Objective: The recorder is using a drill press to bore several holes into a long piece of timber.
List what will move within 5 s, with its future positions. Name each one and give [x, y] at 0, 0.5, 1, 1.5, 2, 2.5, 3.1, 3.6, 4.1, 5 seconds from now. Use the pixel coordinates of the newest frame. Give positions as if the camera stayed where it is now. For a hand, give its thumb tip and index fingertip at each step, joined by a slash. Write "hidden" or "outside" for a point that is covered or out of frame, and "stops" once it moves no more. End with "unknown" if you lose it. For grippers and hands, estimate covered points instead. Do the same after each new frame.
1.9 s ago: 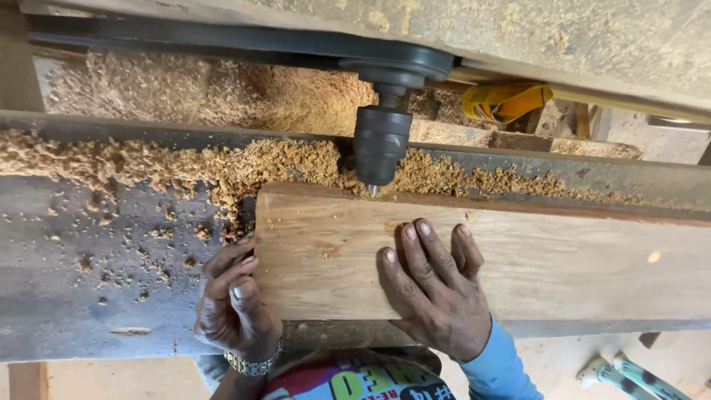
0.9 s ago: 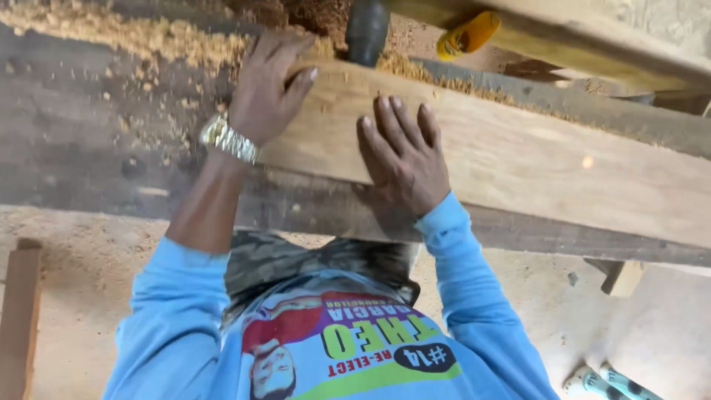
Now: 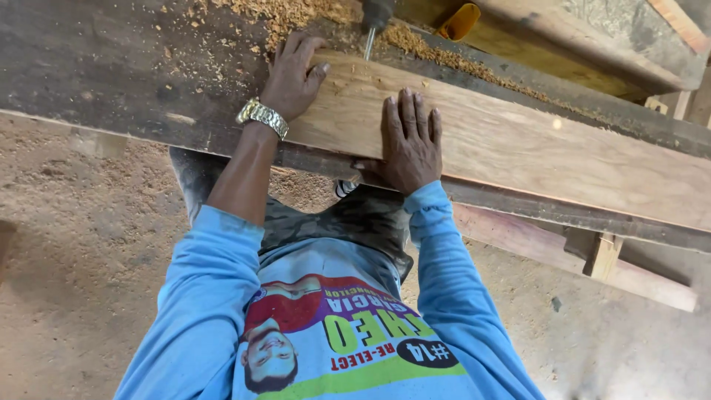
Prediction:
long wooden plank: [483, 140] [477, 116] [451, 106] [445, 104] [439, 100] [435, 96] [437, 94] [439, 88] [434, 82] [439, 63]
left hand: [325, 66]/[322, 45] [323, 70]/[323, 46] [323, 112]/[313, 86] [317, 120]/[310, 92] [317, 116]/[309, 88] [319, 111]/[311, 86] [318, 109]/[311, 81] [318, 99]/[310, 74] [318, 88]/[309, 61] [318, 66]/[310, 42]
right hand: [358, 162]/[393, 96] [366, 154]/[394, 94] [394, 164]/[395, 130] [391, 170]/[392, 137] [379, 173]/[391, 141] [383, 170]/[392, 139] [395, 157]/[389, 133] [393, 146]/[388, 123] [391, 142]/[386, 114] [390, 125]/[386, 93]

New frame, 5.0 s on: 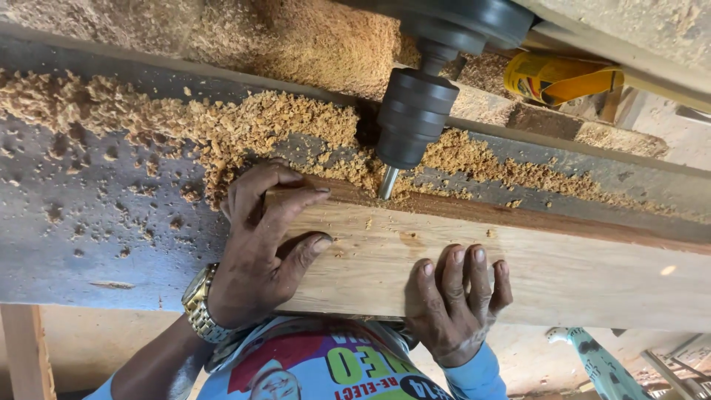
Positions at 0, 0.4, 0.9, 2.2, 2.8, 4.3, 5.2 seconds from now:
long wooden plank: [520, 272] [523, 270] [534, 262] [518, 331] [506, 315] [532, 320] [499, 334]
left hand: [328, 242]/[318, 196] [329, 235]/[319, 185] [334, 225]/[319, 159] [322, 300]/[308, 253] [316, 300]/[303, 258] [322, 258]/[313, 190] [313, 328]/[303, 296]
right hand: [425, 267]/[427, 260] [426, 264]/[429, 255] [433, 256]/[436, 246] [424, 310]/[433, 296] [422, 306]/[426, 296] [434, 274]/[458, 256] [395, 347]/[413, 318]

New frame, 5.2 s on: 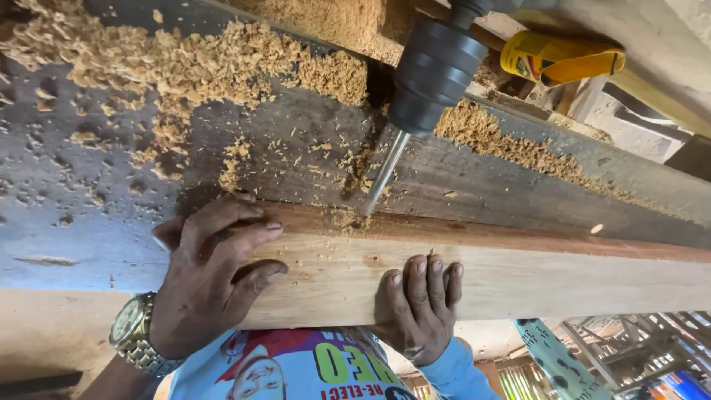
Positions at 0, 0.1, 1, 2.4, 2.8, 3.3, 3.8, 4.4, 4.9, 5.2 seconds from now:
long wooden plank: [489, 280] [489, 278] [489, 272] [487, 272] [494, 280] [496, 297] [497, 303] [498, 285] [499, 278] [502, 274]
left hand: [281, 272]/[272, 230] [281, 271]/[272, 230] [274, 255]/[267, 213] [274, 242]/[268, 208] [272, 236]/[266, 202] [219, 334]/[191, 263] [189, 304]/[214, 268] [208, 271]/[216, 254] [209, 267]/[214, 248] [211, 264]/[216, 247]
right hand: [370, 301]/[394, 268] [357, 314]/[389, 272] [367, 298]/[379, 272] [353, 317]/[376, 268] [356, 318]/[378, 264] [360, 302]/[380, 258] [352, 321]/[379, 258] [356, 311]/[382, 253] [363, 298]/[385, 249] [371, 285]/[388, 248]

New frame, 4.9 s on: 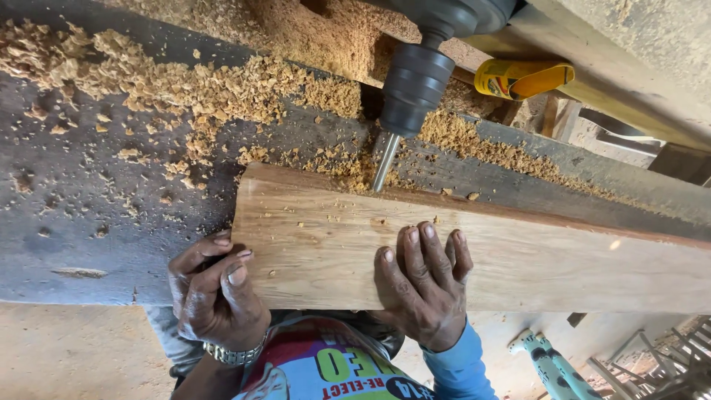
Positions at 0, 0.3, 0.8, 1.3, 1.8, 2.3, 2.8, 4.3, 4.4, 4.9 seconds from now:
long wooden plank: [485, 260] [488, 257] [495, 257] [501, 263] [518, 302] [507, 313] [507, 330] [515, 266] [516, 264] [516, 258]
left hand: [239, 264]/[241, 252] [241, 262]/[243, 251] [244, 260]/[244, 247] [246, 257]/[246, 246] [279, 230]/[263, 186] [285, 216]/[286, 175] [236, 286]/[232, 250] [229, 267]/[241, 251] [230, 265]/[242, 249] [235, 256]/[246, 243]
right hand: [371, 296]/[387, 248] [377, 284]/[389, 246] [369, 304]/[392, 245] [373, 289]/[391, 244] [358, 296]/[400, 246] [351, 286]/[403, 255] [341, 294]/[403, 256] [389, 252]/[397, 237] stops

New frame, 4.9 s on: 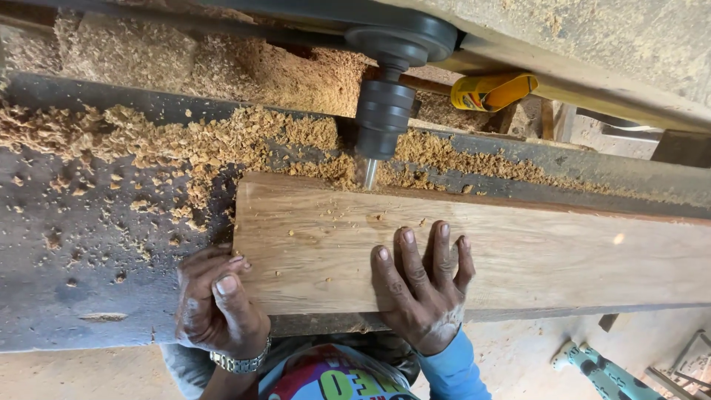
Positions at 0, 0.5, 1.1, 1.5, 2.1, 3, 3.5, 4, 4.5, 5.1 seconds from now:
long wooden plank: [491, 256] [493, 254] [518, 294] [524, 323] [520, 344] [524, 271] [544, 297] [533, 324] [499, 341] [472, 317]
left hand: [226, 275]/[238, 266] [223, 274]/[238, 265] [225, 272]/[231, 255] [301, 232]/[295, 191] [257, 301]/[242, 259] [187, 289]/[213, 262] [285, 267]/[259, 223] [301, 237]/[295, 201] [286, 297]/[275, 256] [287, 318]/[271, 285]
right hand: [380, 264]/[378, 246] [381, 262]/[380, 243] [387, 271]/[392, 254] [351, 322]/[395, 274] [368, 313]/[387, 288] [392, 267]/[393, 249] [400, 274]/[404, 256] [355, 317]/[405, 277] [376, 321]/[385, 298] [387, 325]/[388, 317]

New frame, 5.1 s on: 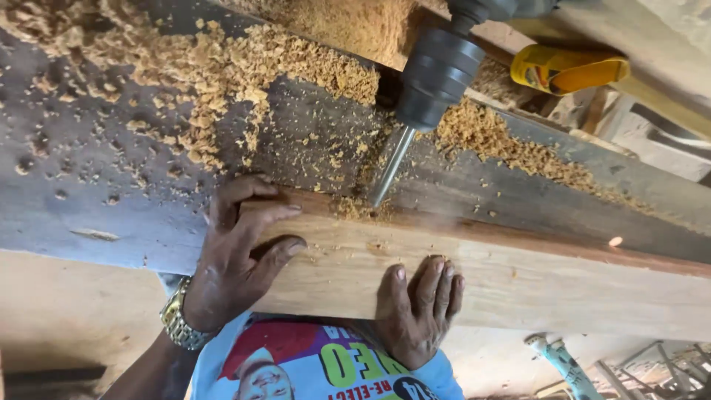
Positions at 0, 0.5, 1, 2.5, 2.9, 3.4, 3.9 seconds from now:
long wooden plank: [489, 279] [482, 272] [478, 266] [489, 257] [492, 251] [492, 246] [497, 237]
left hand: [302, 247]/[291, 212] [296, 249]/[284, 213] [297, 240]/[288, 205] [295, 220]/[288, 180] [295, 215]/[288, 173] [297, 203]/[291, 158] [305, 180]/[296, 132]
right hand: [394, 271]/[402, 264] [393, 277]/[396, 269] [395, 270]/[396, 260] [394, 259]/[398, 246] [395, 255]/[401, 240] [399, 249]/[404, 232] [408, 234]/[412, 216]

